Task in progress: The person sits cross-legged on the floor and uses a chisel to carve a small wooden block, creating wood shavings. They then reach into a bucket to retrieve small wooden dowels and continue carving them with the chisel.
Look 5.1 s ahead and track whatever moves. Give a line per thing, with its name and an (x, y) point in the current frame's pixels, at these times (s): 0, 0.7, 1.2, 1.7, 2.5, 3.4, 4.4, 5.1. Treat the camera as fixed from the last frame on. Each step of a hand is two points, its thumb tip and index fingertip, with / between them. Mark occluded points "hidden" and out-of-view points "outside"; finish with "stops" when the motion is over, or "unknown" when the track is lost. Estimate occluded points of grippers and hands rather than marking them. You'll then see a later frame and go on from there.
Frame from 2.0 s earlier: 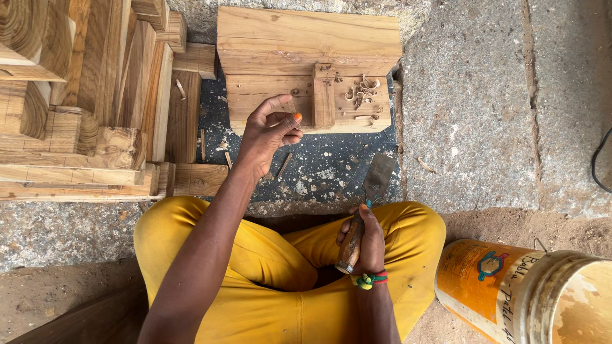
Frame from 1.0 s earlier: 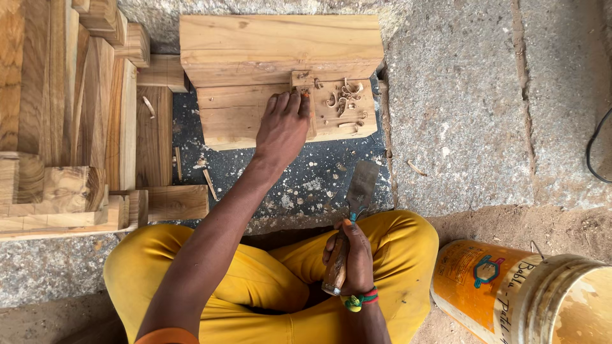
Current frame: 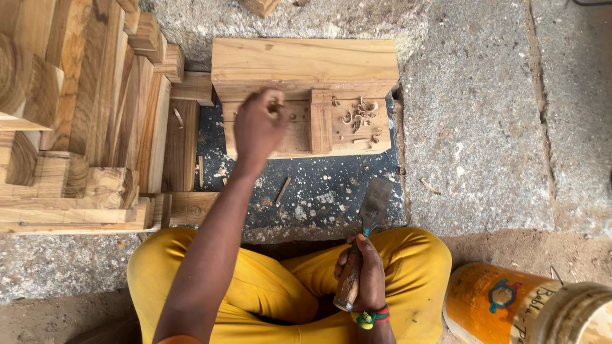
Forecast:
left hand: (283, 106)/(283, 100) (287, 121)/(289, 118) (283, 123)/(282, 121) (259, 118)/(264, 121) (316, 132)/(319, 120) (330, 139)/(321, 111) (309, 134)/(312, 118) (311, 129)/(318, 115)
right hand: (364, 238)/(349, 239) (363, 236)/(350, 238) (364, 237)/(350, 240) (366, 237)/(351, 240) (364, 236)/(350, 239) (361, 236)/(348, 240) (361, 236)/(347, 240) (338, 244)/(345, 231)

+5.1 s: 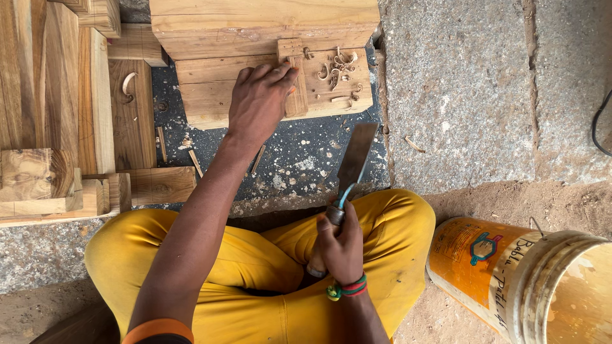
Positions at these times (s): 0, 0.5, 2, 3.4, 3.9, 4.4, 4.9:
wide chisel with wooden handle: (342, 198) (318, 162) (303, 157) stops
left hand: (285, 90)/(292, 72) (272, 91)/(296, 74) (281, 94)/(292, 75) stops
right hand: (321, 216)/(327, 202) (315, 210)/(333, 169) (299, 199)/(310, 169) (296, 198)/(305, 171) stops

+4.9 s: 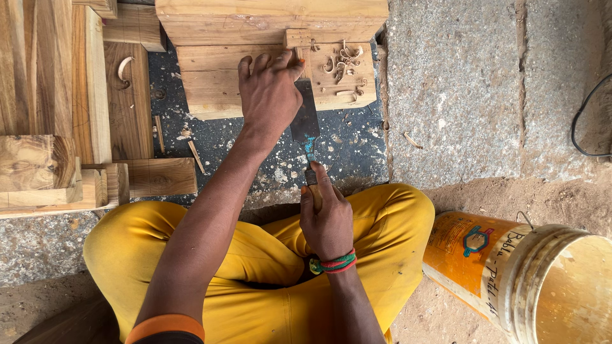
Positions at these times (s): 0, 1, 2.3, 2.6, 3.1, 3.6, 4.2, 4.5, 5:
wide chisel with wooden handle: (310, 147) (299, 110) (340, 144) (333, 147) (331, 146) (331, 148) (317, 144) stops
left hand: (289, 83)/(298, 68) (306, 98)/(305, 93) (290, 87)/(297, 75) (290, 89)/(297, 74) (292, 83)/(303, 68) (293, 84)/(300, 71) (290, 93)/(300, 69) (290, 93)/(300, 69) (288, 88)/(299, 69)
right hand: (305, 189)/(314, 162) (300, 161)/(311, 129) (335, 186)/(345, 164) (329, 187)/(338, 164) (328, 188)/(338, 164) (328, 189)/(338, 164) (315, 189)/(324, 162) stops

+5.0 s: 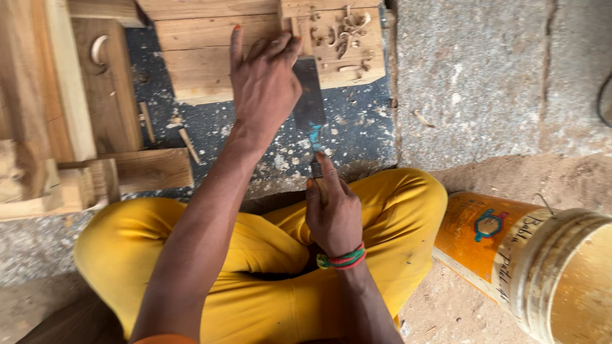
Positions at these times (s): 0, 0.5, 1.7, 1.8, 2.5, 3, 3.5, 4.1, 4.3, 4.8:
wide chisel with wooden handle: (315, 133) (312, 133) (319, 129) (316, 129) (305, 106) (303, 97) (352, 127) (325, 122) (322, 117) (316, 95)
small wooden dowel: (295, 29) (295, 32) (293, 33) (293, 32) (294, 22) (298, 32) (301, 41) (303, 33) stops
left hand: (281, 65)/(294, 43) (284, 72)/(295, 45) (285, 69)/(292, 42) (288, 63)/(294, 33) (348, 99)/(371, 100) (327, 77)/(349, 73) (280, 67)/(292, 39) (302, 86)/(313, 71) (306, 93)/(312, 76) (305, 65)/(308, 52)
right hand: (312, 182)/(321, 150) (308, 181)/(318, 151) (319, 170)/(325, 146) (316, 171)/(321, 147) (303, 148)/(311, 126) (297, 141)/(306, 118) (343, 180)/(356, 146) (321, 171)/(330, 138) (317, 166)/(326, 133) (309, 146)/(320, 111)

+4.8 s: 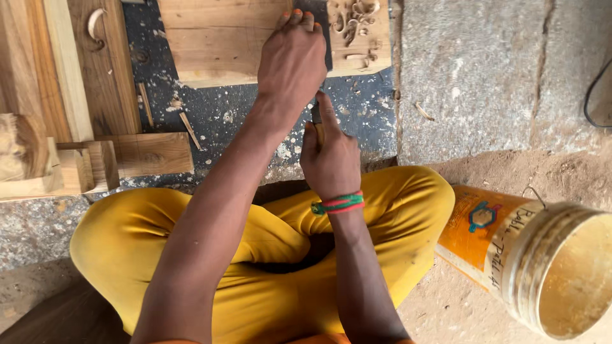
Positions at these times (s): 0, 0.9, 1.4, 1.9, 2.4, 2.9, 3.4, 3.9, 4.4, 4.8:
wide chisel with wooden handle: (317, 76) (355, 108) (342, 111) (325, 112) (321, 112) (318, 110) (310, 79) (338, 102) (334, 120) (322, 91)
left hand: (304, 46)/(308, 32) (299, 45)/(303, 28) (303, 43)/(303, 23) (284, 45)/(304, 22) (285, 44)/(303, 23) (284, 44)/(303, 21) (311, 56)/(309, 41) (274, 76)/(291, 53) (279, 62)/(296, 43) (307, 73)/(315, 53)
right hand: (311, 127)/(323, 92) (344, 154)/(354, 131) (338, 156)/(347, 131) (324, 161)/(333, 133) (319, 159)/(327, 132) (317, 158)/(325, 128) (309, 131)/(321, 101) (336, 150)/(344, 122) (331, 167)/(343, 139) (319, 138)/(330, 106)

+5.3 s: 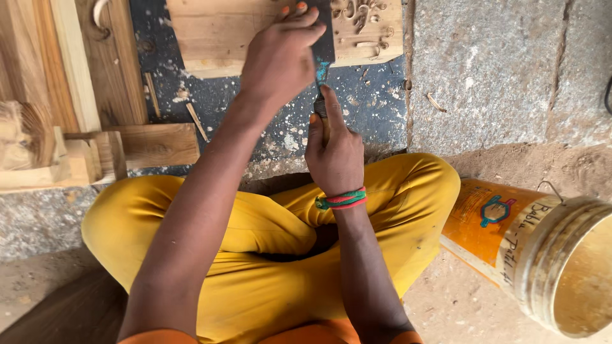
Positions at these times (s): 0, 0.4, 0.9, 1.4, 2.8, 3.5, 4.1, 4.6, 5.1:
wide chisel with wooden handle: (321, 69) (366, 114) (347, 113) (340, 115) (324, 112) (314, 103) (312, 91) (360, 116) (339, 120)
left hand: (298, 38)/(317, 16) (298, 33)/(301, 21) (310, 29)/(308, 16) (293, 33)/(301, 25) (291, 46)/(303, 15) (311, 81)/(312, 61) (305, 70)/(311, 48) (296, 46)/(305, 30) (296, 43)/(300, 28)
right hand: (315, 117)/(327, 84) (354, 155)/(368, 133) (340, 159)/(352, 135) (335, 159)/(347, 134) (322, 161)/(335, 132) (313, 155)/(326, 122) (302, 128)/(315, 89) (347, 161)/(359, 135) (333, 164)/(346, 139)

